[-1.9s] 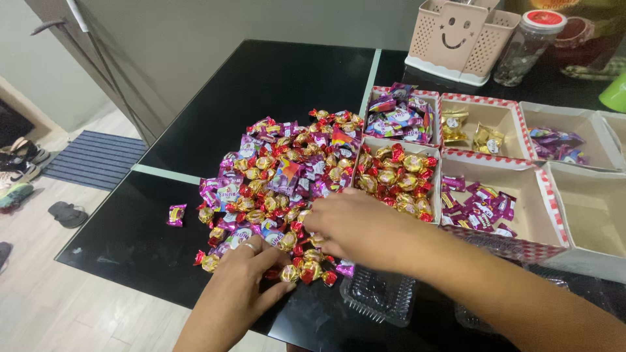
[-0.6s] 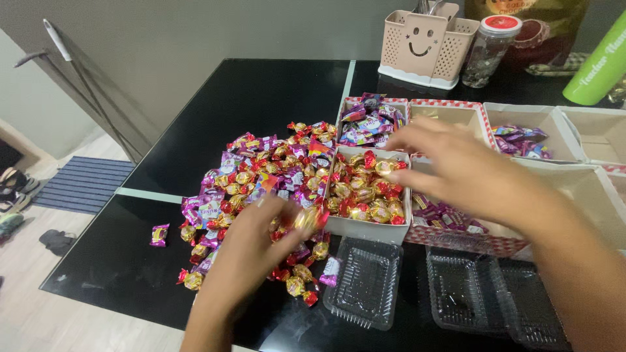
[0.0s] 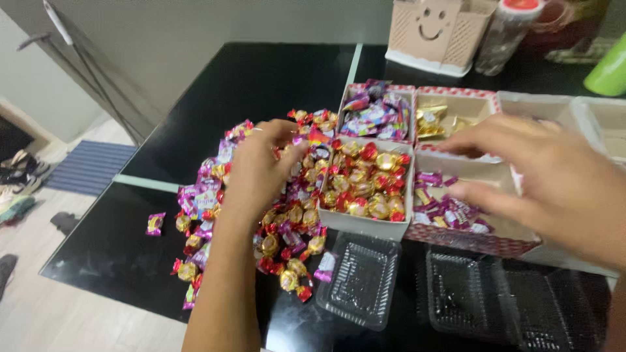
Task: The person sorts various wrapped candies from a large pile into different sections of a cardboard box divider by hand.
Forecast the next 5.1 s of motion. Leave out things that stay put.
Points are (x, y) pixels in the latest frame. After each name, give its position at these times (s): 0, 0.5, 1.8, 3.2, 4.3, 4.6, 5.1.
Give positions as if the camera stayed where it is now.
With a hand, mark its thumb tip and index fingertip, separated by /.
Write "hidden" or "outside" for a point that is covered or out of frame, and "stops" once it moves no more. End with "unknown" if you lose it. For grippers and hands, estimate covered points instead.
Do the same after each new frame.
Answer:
gold candy with red ends: hidden hidden hidden (268, 237) (268, 237) (270, 229) (274, 214)
left hand: (306, 148)/(294, 131) (266, 152)/(255, 145) (326, 176)/(324, 162) (248, 149)/(242, 143) stops
right hand: (450, 195)/(452, 152) (293, 313)/(280, 287) (387, 151)/(378, 142) (303, 191)/(277, 169) (311, 212)/(293, 192) (279, 240)/(264, 236) (283, 248)/(271, 232)

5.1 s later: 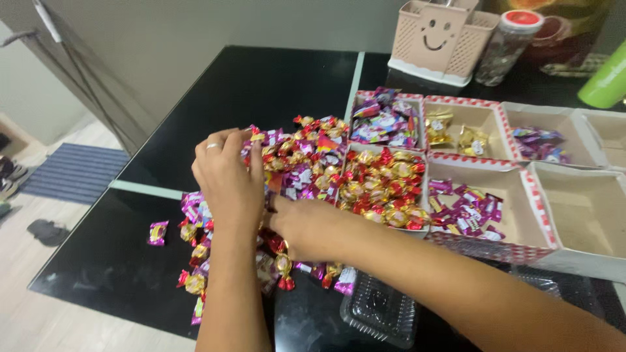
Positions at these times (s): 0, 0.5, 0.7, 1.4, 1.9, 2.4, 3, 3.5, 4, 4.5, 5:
gold candy with red ends: (291, 212) (297, 195) (354, 150) hidden hidden hidden hidden hidden hidden hidden hidden
gold candy with red ends: (284, 265) (284, 265) (284, 265) (284, 265) (284, 265) (284, 265) (284, 265) (292, 292) (354, 158) hidden hidden
left hand: (258, 144)/(248, 137) (261, 140)/(255, 136) (272, 139)/(266, 135) (361, 185)/(359, 157) (361, 191)/(357, 154) (331, 161)/(325, 130) (228, 131)/(242, 119) (223, 130)/(241, 125) (242, 130)/(255, 128) (228, 135)/(228, 132) (236, 134)/(236, 133)
right hand: (294, 247)/(280, 230) (309, 199)/(292, 182) (353, 155)/(354, 138) (409, 173)/(406, 151) (390, 186)/(386, 145) (415, 218)/(417, 200) (319, 267)/(302, 259) (297, 288)/(296, 283) (359, 159)/(355, 149) (278, 213)/(275, 201) (296, 158)/(289, 159)

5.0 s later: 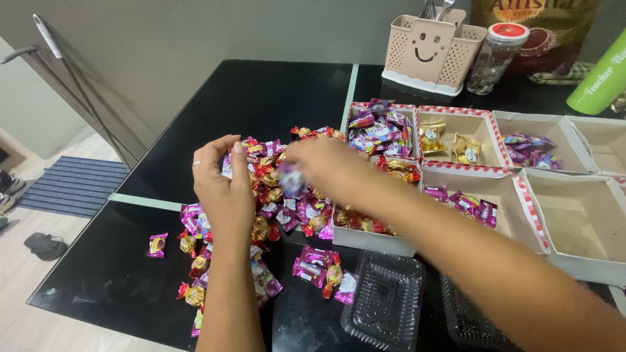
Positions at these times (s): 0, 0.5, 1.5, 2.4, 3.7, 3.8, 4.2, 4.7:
purple fruit candy packet: (291, 179) (358, 132) stops
left hand: (238, 144)/(237, 144) (239, 144)/(238, 142) (246, 149)/(244, 146) (287, 208)/(286, 188) (479, 174)/(471, 154) (465, 180)/(463, 149) (295, 228)/(291, 215) (300, 227)/(302, 216)
right hand: (296, 167)/(288, 167) (372, 119)/(375, 109) (300, 181)/(298, 172) (300, 181)/(302, 179) (541, 193)/(535, 141) (549, 190)/(547, 135) (524, 209)/(521, 147) (542, 207)/(538, 143)

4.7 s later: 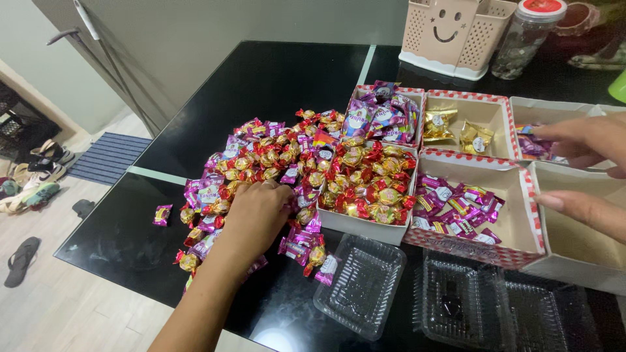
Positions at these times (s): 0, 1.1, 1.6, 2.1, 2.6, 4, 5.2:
small purple candy: hidden (273, 211) (294, 216) (341, 168) hidden hidden hidden
bunch of gold and red candies: hidden hidden hidden hidden hidden (306, 115) (586, 244)
left hand: (287, 210)/(290, 200) (265, 217)/(273, 196) (278, 216)/(295, 204) (344, 178)/(346, 167) (319, 132)/(314, 112) (311, 128)/(299, 120) outside/(614, 173)
right hand: (540, 203)/(544, 131) (547, 194)/(555, 132) (526, 206)/(526, 136) (520, 197)/(521, 138) (508, 194)/(509, 135) (528, 187)/(529, 128) outside

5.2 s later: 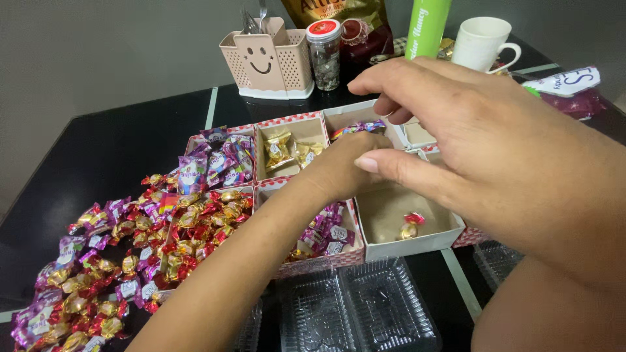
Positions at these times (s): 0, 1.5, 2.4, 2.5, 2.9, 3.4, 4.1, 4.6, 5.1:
purple fruit candy packet: hidden hidden outside outside outside outside (86, 345) (72, 313) (191, 248)
purple and blue candy packet: hidden hidden hidden hidden hidden hidden (100, 348) (77, 317) (220, 277)
left hand: (397, 176)/(390, 165) (295, 256)/(298, 239) (78, 198)/(65, 184) (75, 224)/(65, 214) (72, 291)/(55, 273) outside outside/(77, 346) (78, 328)/(69, 307) (187, 278)/(193, 250)
right hand: (366, 161)/(365, 87) (312, 181)/(301, 120) (301, 207)/(293, 152) (282, 236)/(274, 185) (196, 338)/(173, 306) outside (112, 322)/(76, 300) (328, 144)/(319, 110) (230, 223)/(224, 208)

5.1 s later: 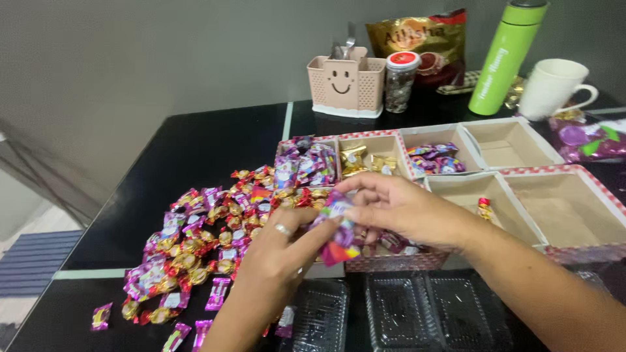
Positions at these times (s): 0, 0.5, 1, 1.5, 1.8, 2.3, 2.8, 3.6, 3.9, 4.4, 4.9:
purple fruit candy packet: (335, 217) (444, 148) (423, 150) (423, 150) (423, 150) hidden hidden hidden hidden hidden hidden
purple and blue candy packet: (338, 249) (342, 177) (307, 183) (322, 186) (325, 187) (412, 135) (410, 149) stops
gold candy with red ends: hidden hidden (288, 204) (301, 208) (303, 208) (321, 217) (340, 224) hidden hidden hidden hidden
left hand: (319, 244)/(333, 220) (340, 188)/(342, 167) (313, 195)/(309, 194) (327, 203)/(321, 194) (331, 205)/(324, 197) (343, 218)/(341, 195) (353, 233)/(336, 181) (213, 199)/(199, 186) (238, 229)/(237, 213) (238, 207)/(243, 198) (445, 208)/(444, 187)
right hand: (352, 205)/(337, 195) (443, 149)/(437, 139) (417, 129)/(424, 105) (352, 242)/(339, 217) (337, 272)/(323, 227) (408, 142)/(409, 132) (340, 234)/(339, 217) (395, 200)/(405, 171) (348, 231)/(349, 188) (388, 215)/(393, 173) (425, 177)/(429, 137)

